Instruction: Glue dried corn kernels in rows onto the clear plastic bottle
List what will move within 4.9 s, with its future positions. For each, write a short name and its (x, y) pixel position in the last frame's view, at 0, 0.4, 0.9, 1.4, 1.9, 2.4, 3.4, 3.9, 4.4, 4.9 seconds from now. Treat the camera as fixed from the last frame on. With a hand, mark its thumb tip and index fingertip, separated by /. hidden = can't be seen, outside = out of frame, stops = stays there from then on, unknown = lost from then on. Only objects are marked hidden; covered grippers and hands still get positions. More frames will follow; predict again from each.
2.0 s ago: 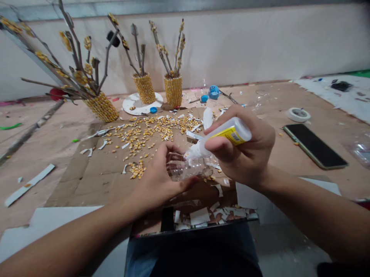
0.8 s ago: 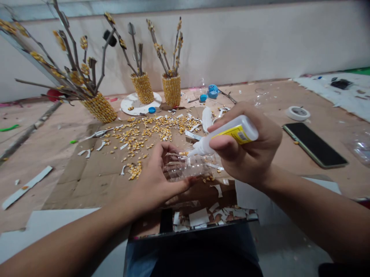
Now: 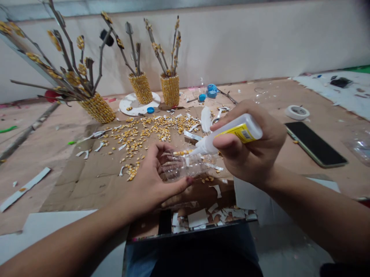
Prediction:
clear plastic bottle: (187, 166) (186, 165) (186, 164) (186, 163) (185, 162) (183, 159) (178, 157) stops
white glue bottle with yellow label: (230, 135) (234, 134) (241, 132) (247, 128) (254, 125) (259, 122) (260, 117) (260, 119) stops
left hand: (192, 178)/(172, 156) (192, 178)/(172, 154) (192, 178)/(169, 154) (192, 176)/(169, 153) (190, 176)/(165, 151) (188, 174)/(162, 148) (179, 175)/(156, 146) stops
right hand: (210, 140)/(212, 137) (215, 138)/(215, 136) (222, 137)/(220, 136) (229, 129)/(228, 133) (238, 123)/(230, 129) (243, 122)/(234, 126) (253, 114)/(245, 122) (257, 113)/(242, 119) (257, 108)/(241, 116) (257, 110)/(236, 117)

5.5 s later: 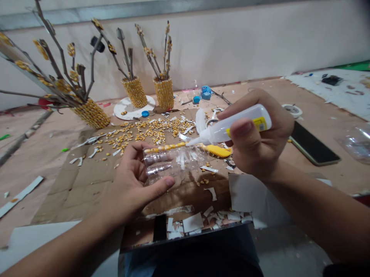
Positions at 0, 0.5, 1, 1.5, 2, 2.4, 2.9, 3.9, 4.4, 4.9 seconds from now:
clear plastic bottle: (173, 162) (176, 163) (179, 166) (180, 168) (182, 171) (184, 173) (184, 173) (156, 153) (148, 154) (155, 167)
white glue bottle with yellow label: (235, 127) (226, 133) (221, 135) (220, 138) (218, 143) (214, 146) (212, 146) (209, 110) (217, 122) (217, 121)
left hand: (173, 179)/(150, 152) (175, 180)/(153, 154) (180, 180)/(158, 156) (183, 181)/(161, 157) (187, 187)/(167, 157) (186, 186)/(168, 157) (187, 187)/(170, 156) (156, 154)/(140, 128) (144, 150)/(130, 123) (157, 163)/(150, 127)
right hand: (232, 123)/(220, 125) (218, 134)/(216, 135) (216, 136)/(213, 139) (216, 143)/(212, 140) (214, 153)/(208, 143) (209, 157)/(206, 145) (209, 157)/(204, 144) (214, 122)/(200, 106) (211, 123)/(215, 123) (211, 124)/(210, 120)

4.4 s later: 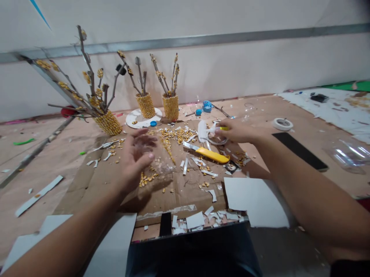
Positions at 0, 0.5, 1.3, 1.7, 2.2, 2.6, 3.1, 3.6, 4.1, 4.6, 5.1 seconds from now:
clear plastic bottle: (160, 156) (165, 168) (166, 170) (172, 174) (188, 169) (193, 177) (180, 185) (174, 183) (174, 182) stops
yellow utility knife: (208, 153) (208, 153) (202, 151) (203, 148) (197, 149) (197, 147) (205, 142) (202, 165) (210, 153) (204, 168) (217, 137)
left hand: (157, 152)/(147, 132) (166, 164)/(162, 135) (160, 169)/(164, 158) (163, 158)/(159, 162) (170, 157)/(170, 155) (179, 162)/(172, 154) (166, 175)/(166, 163) (161, 173)/(157, 173) (158, 172)/(156, 174) (154, 170)/(156, 173) (157, 170)/(156, 172)
right hand: (212, 133)/(216, 133) (212, 134)/(211, 130) (199, 156)/(195, 149) (199, 152)/(196, 149) (193, 154)/(192, 158) (194, 155)/(190, 156) (201, 147)/(199, 149) (205, 192)/(203, 179) (203, 174)/(209, 163) (199, 182)/(201, 177) (215, 145)/(213, 147)

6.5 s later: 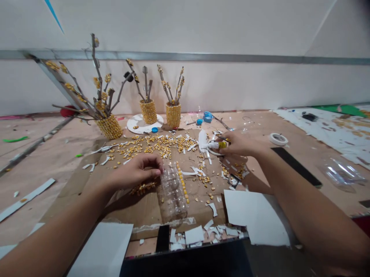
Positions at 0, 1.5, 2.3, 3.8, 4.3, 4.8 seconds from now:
yellow utility knife: (222, 140) (277, 133) (204, 183) (191, 165) (212, 141) (204, 138)
white tape roll: (278, 139) (273, 140) (191, 182) stops
left hand: (164, 175)/(161, 175) (161, 174)/(159, 173) (159, 175)/(159, 176) (162, 169)/(161, 170) (150, 155)/(151, 157) (144, 155)/(148, 157)
right hand: (221, 152)/(217, 144) (261, 127)/(269, 131) (201, 191)/(195, 186) (189, 172)/(190, 173) (204, 145)/(209, 149) (195, 145)/(196, 148)

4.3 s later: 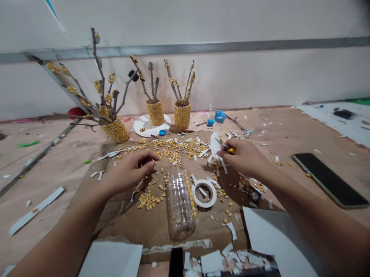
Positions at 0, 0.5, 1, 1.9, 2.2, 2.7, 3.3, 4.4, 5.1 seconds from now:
yellow utility knife: (228, 148) (220, 144) (200, 147) (229, 181) (224, 191) (225, 189) (198, 194) (224, 210) (205, 201)
dried corn kernel: hidden hidden hidden (199, 188) (198, 182) (193, 181) (184, 187) (190, 195) (187, 196)
left hand: (159, 164)/(160, 165) (153, 163)/(157, 164) (151, 161)/(154, 161) (198, 188)/(201, 188) (198, 184)/(205, 185) (198, 184)/(197, 186) (187, 190)/(184, 187) (196, 199)/(189, 195) (192, 199)/(184, 197)
right hand: (219, 152)/(225, 157) (210, 152)/(210, 156) (201, 154)/(200, 156) (205, 188)/(202, 193) (201, 187)/(200, 188) (201, 185)/(195, 186) (200, 211)/(198, 193) (199, 200)/(190, 200) (197, 205)/(197, 199)

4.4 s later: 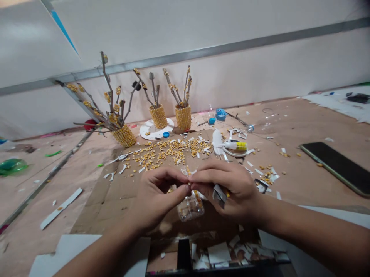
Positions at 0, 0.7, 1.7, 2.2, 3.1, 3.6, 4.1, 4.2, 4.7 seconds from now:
yellow utility knife: (220, 194) (203, 188) (199, 194) (193, 192) (214, 145) (219, 198) (217, 167) (210, 184) (211, 158)
dried corn kernel: (189, 183) (186, 183) (185, 184) (185, 186) (182, 185) (190, 187) (183, 175) (186, 176) hidden
left hand: (195, 187)/(189, 183) (190, 185)/(184, 184) (187, 184)/(181, 186) (187, 186)/(182, 188) (185, 186)/(175, 191) (191, 188)/(187, 190) (187, 176)/(180, 176) (190, 178)/(181, 177) (178, 165)/(179, 164)
right hand: (197, 187)/(189, 186) (196, 192)/(196, 186) (198, 207)/(200, 186) (190, 203)/(196, 189) (205, 153)/(216, 161) (198, 193)/(188, 190) (201, 164)/(198, 164) (198, 180)/(187, 176) (195, 163)/(200, 166)

